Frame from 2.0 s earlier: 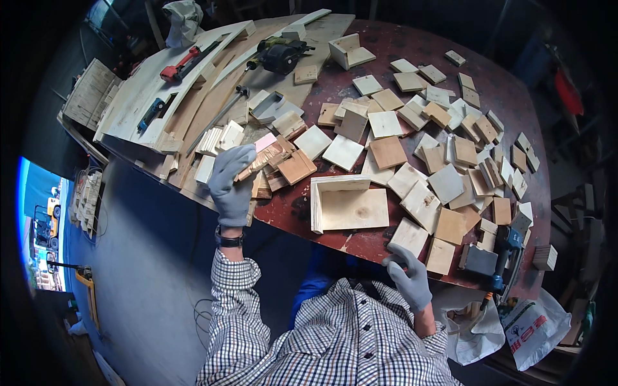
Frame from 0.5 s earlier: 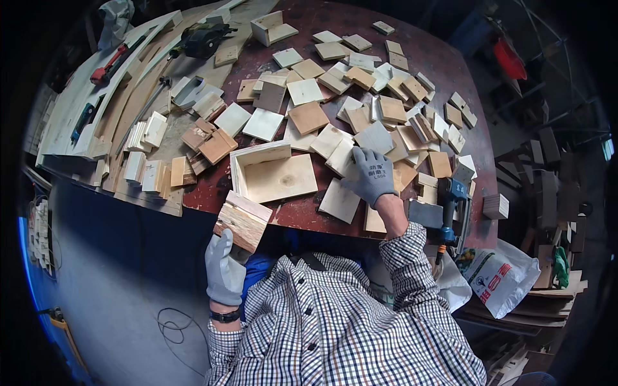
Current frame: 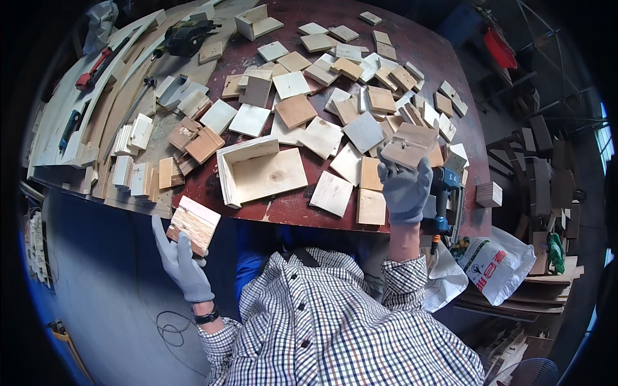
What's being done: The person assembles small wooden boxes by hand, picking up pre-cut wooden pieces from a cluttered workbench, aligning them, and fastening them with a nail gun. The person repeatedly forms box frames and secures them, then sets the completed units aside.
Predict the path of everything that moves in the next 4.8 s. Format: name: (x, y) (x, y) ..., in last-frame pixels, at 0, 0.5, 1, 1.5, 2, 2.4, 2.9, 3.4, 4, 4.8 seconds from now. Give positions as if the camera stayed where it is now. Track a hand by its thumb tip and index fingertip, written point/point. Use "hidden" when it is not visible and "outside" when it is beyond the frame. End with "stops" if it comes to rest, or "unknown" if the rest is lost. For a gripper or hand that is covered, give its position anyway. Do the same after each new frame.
rough wood block with pink edge: (194, 226) (199, 155) (204, 160) (214, 166) (215, 173) (218, 172) (219, 177) (219, 180) (221, 175) (221, 173)
pale square block with knot: (409, 147) (326, 178) (349, 147) (351, 153) stops
orange-brown square block: (295, 110) (295, 110) (295, 110) (294, 110) (245, 182) (251, 177) stops
light tan block with seam: (322, 73) (322, 73) (322, 73) (322, 73) (322, 73) (322, 73) (317, 70) (311, 77) (317, 73) (281, 161)
left hand: (183, 233)/(157, 218) (212, 179)/(196, 155) (238, 181)/(202, 159) (241, 186)/(217, 169) (251, 200)/(223, 177) (250, 200)/(224, 177) (263, 202)/(228, 178) (261, 205)/(229, 181) (262, 202)/(229, 176) (262, 199)/(229, 176)
right hand: (430, 163)/(409, 140) (320, 206)/(351, 162) (348, 172)/(360, 143) (292, 127)/(312, 104) (279, 209)/(257, 183) (271, 198)/(267, 178) (314, 86)/(316, 77) (317, 99)/(309, 92) (305, 90)/(335, 66) (282, 187)/(289, 151)

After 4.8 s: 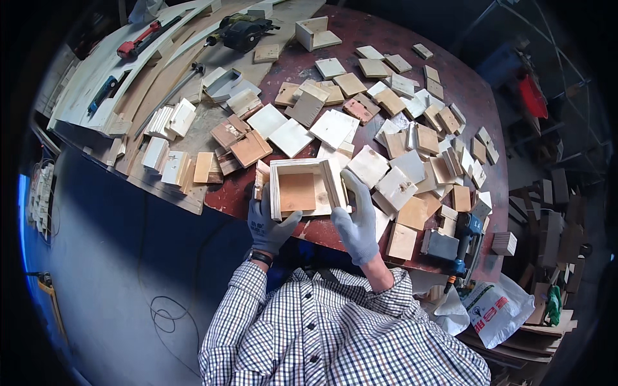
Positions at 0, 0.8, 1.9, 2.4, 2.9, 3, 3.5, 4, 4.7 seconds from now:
rough wood block with pink edge: (262, 179) (259, 179) (256, 180) (276, 217) (316, 216) (314, 204) (298, 187) stops
light tan block with seam: (334, 185) (295, 190) stops
left hand: (298, 213)/(270, 184) (294, 213)/(269, 185) (290, 216)/(262, 187) (264, 236)/(261, 216) (311, 249)/(313, 231) (313, 249)/(313, 231) (297, 233)/(291, 215) (293, 225)/(287, 209) (294, 209)/(267, 179)
right hand: (332, 211)/(342, 176) (305, 212)/(318, 190) (307, 214)/(314, 191) (307, 225)/(304, 207) (340, 210)/(332, 200) (338, 196)/(330, 189) (335, 183)/(335, 171) (322, 204)/(318, 183) (310, 187)/(312, 176)

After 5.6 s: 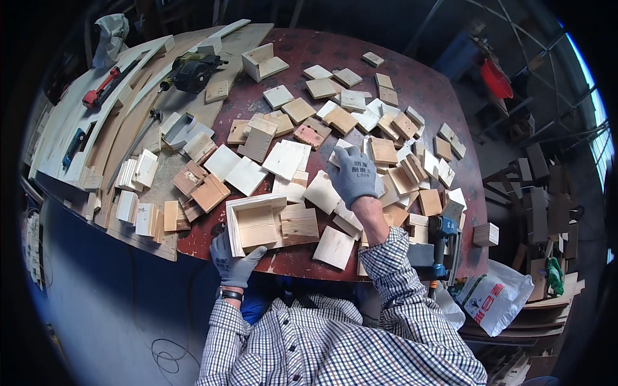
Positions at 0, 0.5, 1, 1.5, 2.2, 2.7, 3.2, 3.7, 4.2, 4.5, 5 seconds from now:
reddish and pale block with nail holes: (312, 133) (311, 135) (313, 131) (320, 137) (260, 227) (258, 225) stops
plain tan square block: (298, 110) (298, 110) (298, 110) (298, 110) (298, 110) (298, 110) (298, 110) (298, 110) (298, 110) (297, 110) (287, 201)
right hand: (327, 166)/(334, 154) (324, 153)/(315, 132) (320, 145)/(322, 133) (342, 127)/(337, 136) (279, 212)/(284, 205) (269, 247)/(278, 212) (283, 238)/(287, 212) (318, 188)/(325, 168) (309, 130)/(312, 110) (298, 127)/(312, 108) (289, 231)/(312, 194)

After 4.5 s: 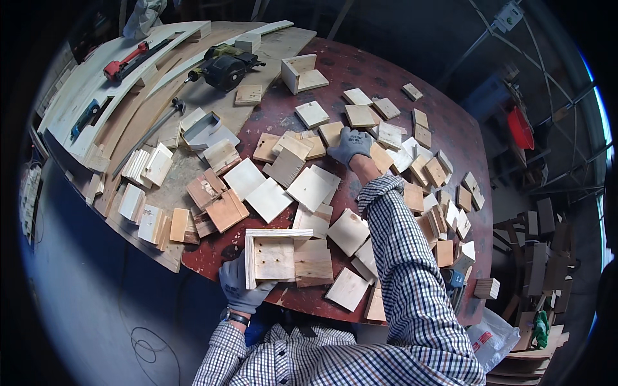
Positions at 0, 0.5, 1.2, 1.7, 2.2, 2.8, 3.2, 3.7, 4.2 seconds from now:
plain tan square block: (333, 134) (320, 250) (275, 258) (333, 202) (336, 171) (338, 150) stops
two-tone orange and cream block: (267, 148) (267, 148) (267, 148) (267, 148) (267, 148) (267, 148) (267, 148) (268, 142) (306, 227)
plywood corner jig: (281, 255) (280, 247) (280, 242) (279, 249) (283, 256) (287, 258) (286, 259) (289, 259) (282, 248)
cream notched wood block: (293, 146) (293, 146) (293, 146) (293, 146) (293, 146) (295, 106) (279, 117) stops
grey-brown wood block: (286, 167) (286, 167) (286, 167) (286, 167) (286, 167) (286, 167) (294, 124) (315, 132) (315, 132)
left hand: (283, 279)/(250, 249) (278, 271)/(248, 245) (276, 267)/(249, 245) (280, 273)/(250, 253) (283, 280)/(252, 251) (287, 281)/(254, 251) (286, 281)/(252, 254) (286, 284)/(255, 254) (280, 274)/(249, 247)
right hand: (329, 150)/(345, 133) (310, 269)/(341, 237) (277, 279)/(287, 247) (342, 221)/(347, 202) (304, 166)/(312, 137) (304, 107)/(306, 111) (298, 141)/(310, 117) (280, 152)/(272, 135) (332, 225)/(329, 208)

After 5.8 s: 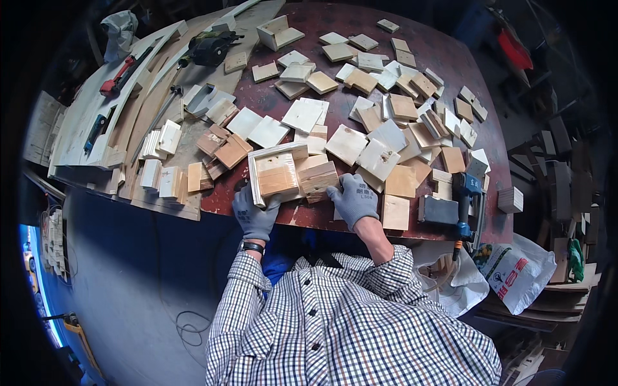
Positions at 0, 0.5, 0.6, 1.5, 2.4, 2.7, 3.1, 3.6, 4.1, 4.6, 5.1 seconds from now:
rough wood block with pink edge: (317, 178) (301, 164) (288, 168) (273, 172) (320, 167) (322, 165) (315, 170) (322, 167) (319, 170) (315, 174) (306, 178)
two-tone orange and cream block: (277, 175) (277, 175) (277, 175) hidden (272, 174) (270, 174) (245, 150) (273, 169) stops
left hand: (281, 194)/(257, 184) (284, 196)/(256, 179) (284, 196)/(256, 179) (283, 196)/(254, 180) (267, 195)/(262, 164) (265, 191)/(261, 164) (238, 174)/(231, 156) (263, 190)/(264, 168) (271, 200)/(270, 178) (266, 198)/(265, 168) (267, 196)/(264, 170)
right hand: (327, 191)/(343, 187) (320, 166)/(316, 167) (304, 167)/(306, 163) (284, 173)/(296, 164) (344, 171)/(339, 161) (345, 170)/(341, 160) (335, 171)/(331, 165) (344, 169)/(338, 163) (340, 171)/(335, 165) (335, 173)/(330, 170) (325, 178)/(320, 177)

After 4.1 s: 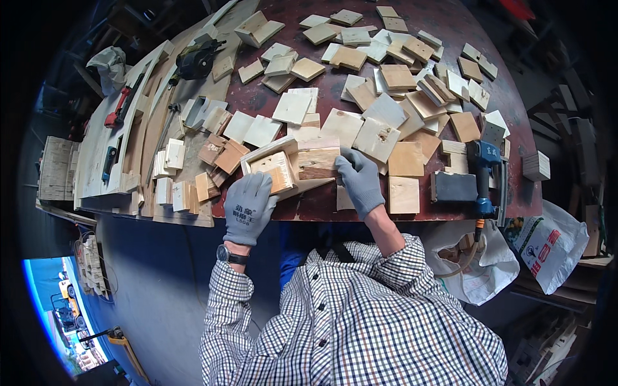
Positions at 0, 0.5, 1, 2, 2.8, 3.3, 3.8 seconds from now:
rough wood block with pink edge: (319, 159) (315, 164) (308, 169) (298, 175) hidden hidden hidden
left hand: (274, 198)/(268, 177) (269, 196)/(262, 167) (269, 194)/(260, 170) (284, 201)/(257, 172) (283, 196)/(254, 174) (280, 197)/(254, 174) (283, 195)/(258, 172)
right hand: (338, 158)/(334, 151) (333, 161)/(330, 157) (325, 167)/(321, 166) (303, 169)/(297, 159) (290, 198)/(296, 153) (288, 199)/(294, 156) (289, 194)/(290, 152)

